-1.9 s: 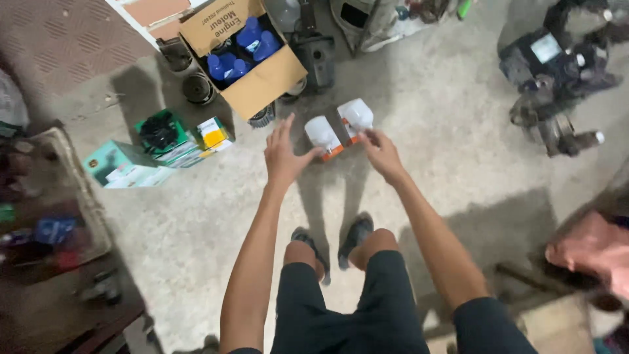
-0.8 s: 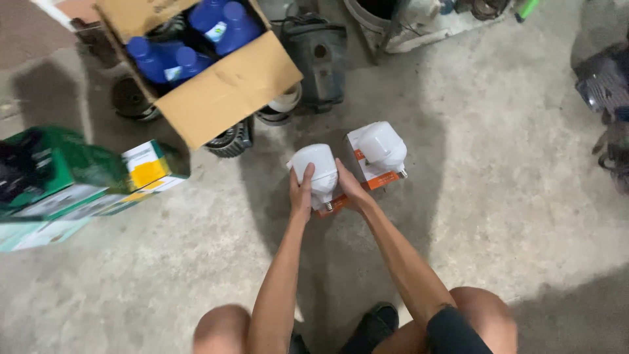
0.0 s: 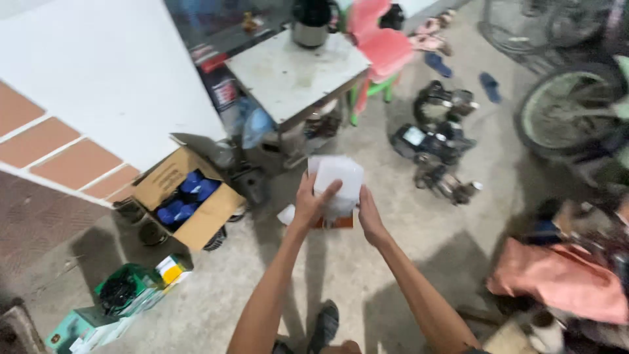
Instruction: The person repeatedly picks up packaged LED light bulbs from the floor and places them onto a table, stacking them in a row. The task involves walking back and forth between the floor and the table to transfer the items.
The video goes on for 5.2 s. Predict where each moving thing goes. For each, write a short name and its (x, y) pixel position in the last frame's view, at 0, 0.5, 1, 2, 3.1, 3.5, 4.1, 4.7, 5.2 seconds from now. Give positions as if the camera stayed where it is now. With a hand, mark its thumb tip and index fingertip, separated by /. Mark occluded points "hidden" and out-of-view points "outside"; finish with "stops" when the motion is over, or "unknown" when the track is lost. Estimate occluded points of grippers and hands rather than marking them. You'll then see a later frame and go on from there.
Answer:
white LED bulb with orange-white box: (335, 189) (496, 215) outside outside outside outside outside outside outside
left hand: (338, 182)/(329, 170) (495, 199)/(491, 196) outside outside outside outside outside outside outside
right hand: (365, 188)/(355, 182) (522, 228)/(515, 210) outside outside outside outside outside outside outside

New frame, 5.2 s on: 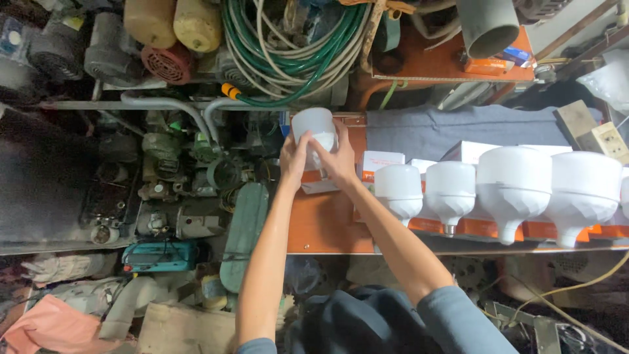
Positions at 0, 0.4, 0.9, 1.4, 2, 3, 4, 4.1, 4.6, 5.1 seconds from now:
white LED bulb with orange-white box: (316, 145) (326, 122) (330, 123) (331, 123) (335, 123) (328, 127) stops
left hand: (308, 132)/(303, 127) (321, 108)/(318, 105) (320, 110)/(309, 102) (322, 113)/(311, 103) (316, 112)/(309, 110) (313, 115)/(304, 115) (299, 131)/(272, 112) (289, 144)/(262, 121) (193, 296)/(155, 270) outside
right hand: (311, 141)/(335, 120) (326, 116)/(342, 95) (330, 116)/(349, 89) (334, 114)/(356, 101) (335, 113)/(354, 99) (328, 115)/(347, 104) (332, 129)/(347, 86) (320, 133)/(336, 90) (230, 256)/(220, 201) outside

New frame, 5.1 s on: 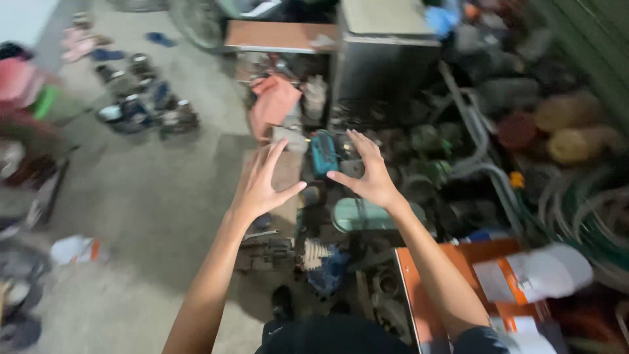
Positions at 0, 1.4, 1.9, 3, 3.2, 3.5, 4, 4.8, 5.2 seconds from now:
white LED bulb with orange-white box: (77, 250) (77, 250) (77, 250) (75, 253) (93, 249) (82, 245) (6, 196) outside (55, 137)
left hand: (303, 184)/(284, 136) outside outside (74, 251)/(50, 265) (79, 249)/(71, 259) (68, 245)/(58, 251) outside outside (4, 123)/(42, 119)
right hand: (330, 177)/(347, 130) (31, 297)/(5, 260) outside (79, 235)/(90, 231) (86, 234)/(95, 240) (78, 231)/(87, 237) (4, 182)/(26, 183) outside/(16, 128) (31, 154)/(70, 142)

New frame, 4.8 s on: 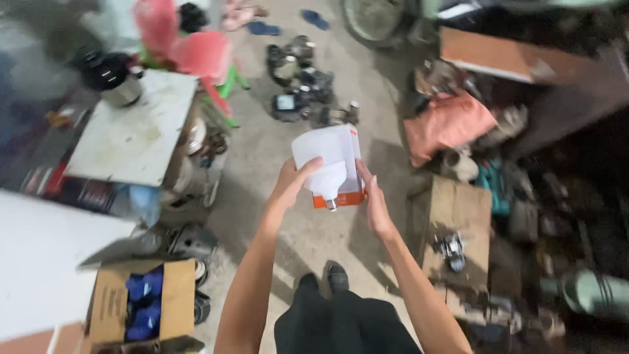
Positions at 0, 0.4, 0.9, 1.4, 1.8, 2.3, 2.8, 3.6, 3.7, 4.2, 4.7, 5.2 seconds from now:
white LED bulb with orange-white box: (327, 166) (428, 192) (585, 350) outside outside outside outside outside outside outside outside outside
left hand: (318, 161)/(321, 154) (431, 187)/(431, 176) outside/(621, 348) outside outside outside outside outside outside outside outside outside
right hand: (374, 177)/(358, 163) (452, 228)/(457, 208) outside outside outside outside outside outside outside outside outside outside

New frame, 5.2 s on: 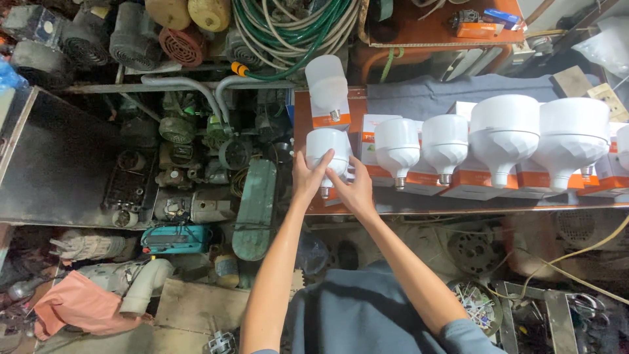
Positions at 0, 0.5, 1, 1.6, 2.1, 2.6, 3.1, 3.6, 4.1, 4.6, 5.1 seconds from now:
left hand: (332, 154)/(310, 145) (331, 157)/(298, 145) (309, 172)/(287, 152) (299, 211)/(280, 190) (279, 309)/(251, 298) outside outside outside outside outside outside
right hand: (328, 171)/(351, 157) (334, 175)/(357, 154) (349, 189)/(358, 160) (331, 206)/(330, 179) (305, 299)/(289, 269) outside outside outside outside outside outside

